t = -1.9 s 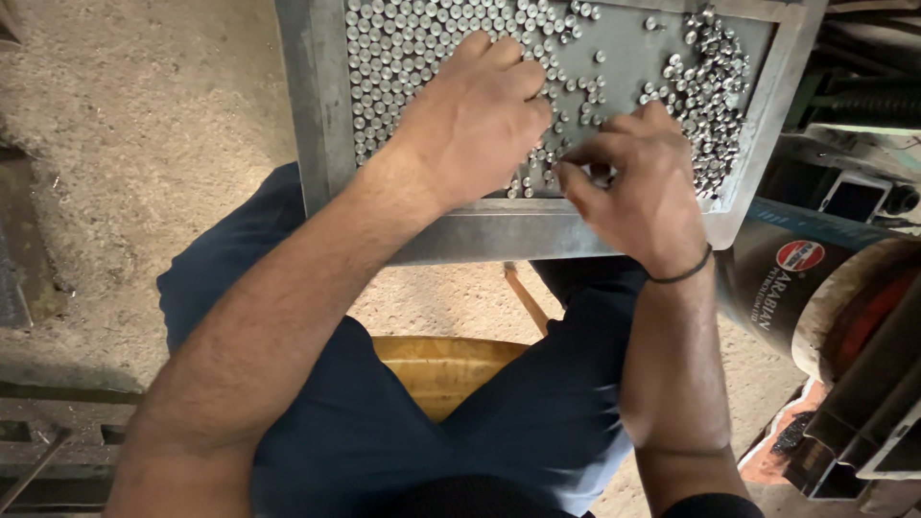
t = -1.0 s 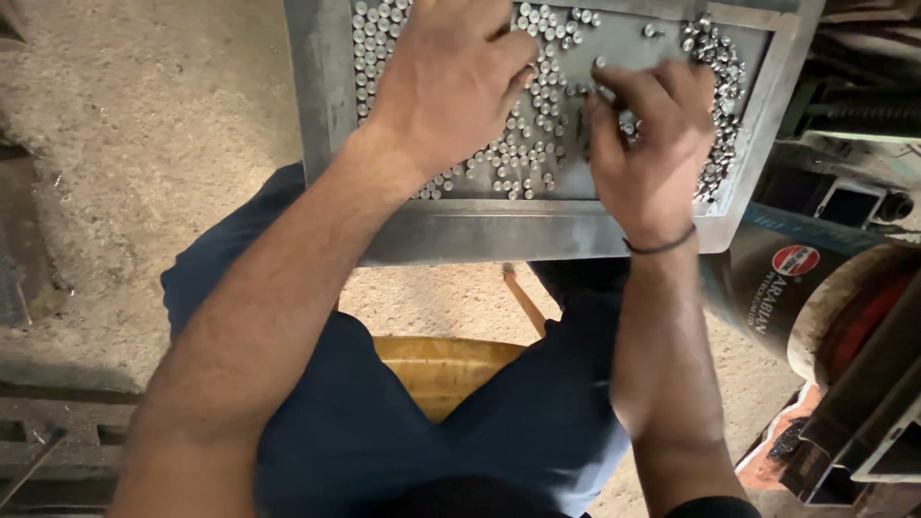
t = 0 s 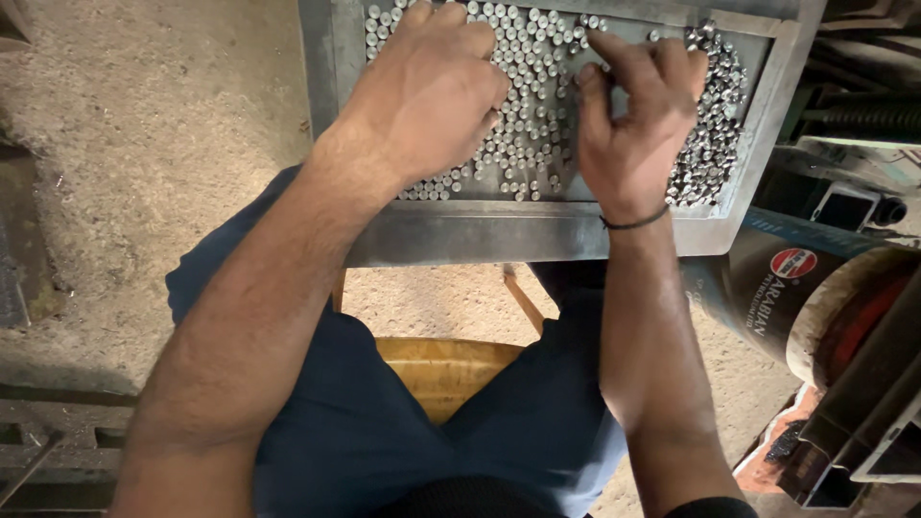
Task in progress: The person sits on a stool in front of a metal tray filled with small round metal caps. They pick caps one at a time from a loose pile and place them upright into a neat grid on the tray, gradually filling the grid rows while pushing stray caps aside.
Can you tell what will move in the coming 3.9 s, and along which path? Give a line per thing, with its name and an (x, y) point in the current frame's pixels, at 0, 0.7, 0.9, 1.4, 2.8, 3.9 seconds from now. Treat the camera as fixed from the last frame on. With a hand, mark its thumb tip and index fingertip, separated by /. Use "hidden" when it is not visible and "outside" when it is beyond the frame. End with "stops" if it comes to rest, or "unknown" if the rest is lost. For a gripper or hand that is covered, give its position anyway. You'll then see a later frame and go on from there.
left hand: (489, 117)/(484, 111) (491, 102)/(478, 84) (494, 102)/(478, 82) (484, 82)/(467, 63) (469, 62)/(450, 57) (459, 58)/(452, 42)
right hand: (594, 73)/(593, 52) (604, 59)/(607, 46) (621, 64)/(621, 44) (615, 48)/(617, 45) (622, 43)/(630, 36) (618, 169)/(625, 158)

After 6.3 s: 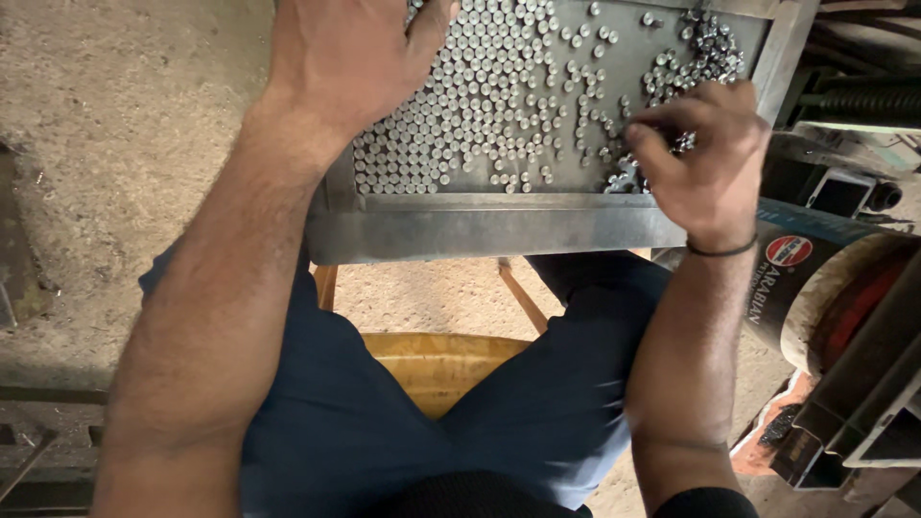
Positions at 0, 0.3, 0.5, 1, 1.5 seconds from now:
right hand: (647, 136)/(647, 124) (640, 146)/(638, 134) (635, 150)/(636, 140) (634, 152)/(636, 145) (623, 162)/(625, 158)

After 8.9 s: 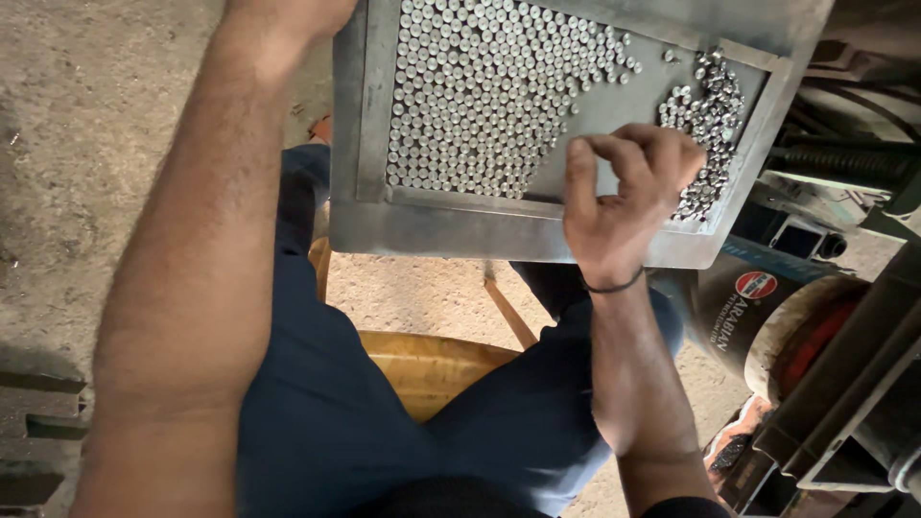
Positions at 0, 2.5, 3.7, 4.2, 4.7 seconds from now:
grey metal tray: hidden (563, 117) (542, 87) (537, 48) (525, 17)
loose pile of small shiny metal caps: (705, 127) (702, 193) (703, 217) (692, 155) (675, 107)
right hand: (568, 147)/(587, 140) (586, 173)/(711, 138) (660, 151)/(787, 87) (587, 124)/(696, 20) (566, 118)/(677, 20)

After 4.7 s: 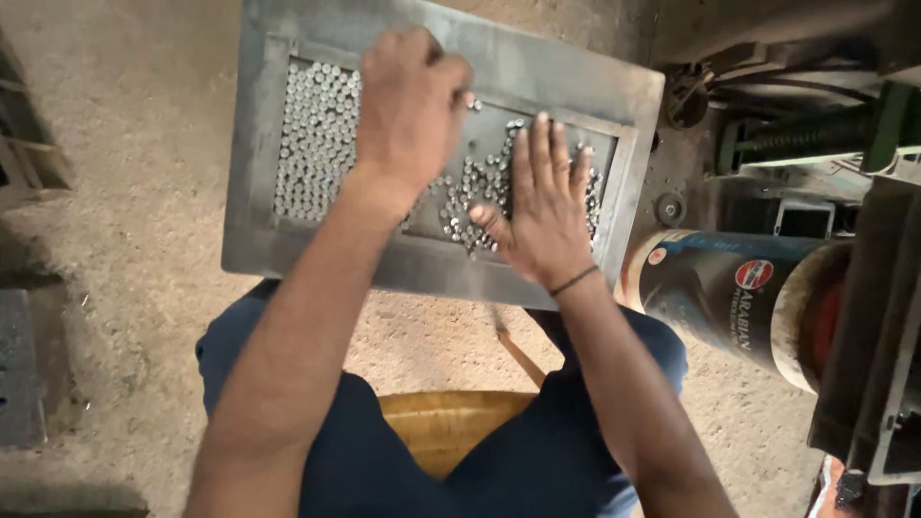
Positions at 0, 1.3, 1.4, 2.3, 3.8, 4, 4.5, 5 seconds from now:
loose pile of small shiny metal caps: (507, 190) (525, 130) stops
left hand: (466, 99)/(463, 81) (456, 141)/(449, 134) (469, 135)/(460, 133) (500, 122)/(492, 116) (514, 139)/(503, 131) (510, 124)/(499, 116) (517, 122)/(501, 112) (500, 125)/(494, 111)
right hand: (478, 202)/(533, 124) (535, 106)/(542, 103) (515, 112)/(523, 108) (561, 115)/(563, 111) (554, 137)/(559, 135) (543, 135)/(552, 129) (548, 131)/(555, 123) (545, 147)/(556, 138)

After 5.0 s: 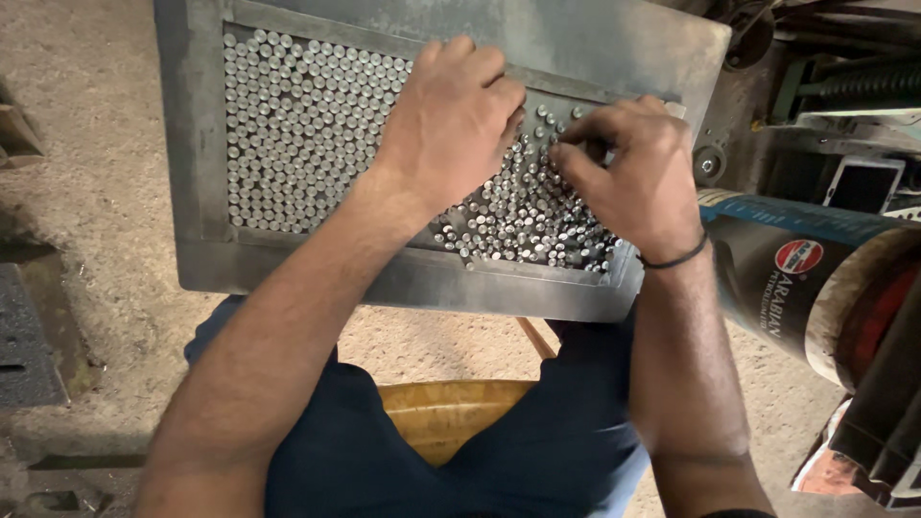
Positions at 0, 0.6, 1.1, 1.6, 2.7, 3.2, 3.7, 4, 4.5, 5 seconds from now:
left hand: (513, 124)/(506, 108) (518, 112)/(506, 96) (525, 128)/(512, 120) (522, 141)/(507, 131) (481, 90)/(468, 84) (485, 96)/(480, 86) (485, 99)/(472, 90) (483, 100)/(468, 95) (480, 101)/(461, 94) (477, 137)/(466, 124)
right hand: (563, 151)/(576, 141) (561, 165)/(565, 154) (566, 161)/(569, 150) (566, 160)/(572, 151) (529, 141)/(533, 135) (518, 136)/(525, 134) (522, 137)/(532, 133) (522, 159)/(528, 154) stops

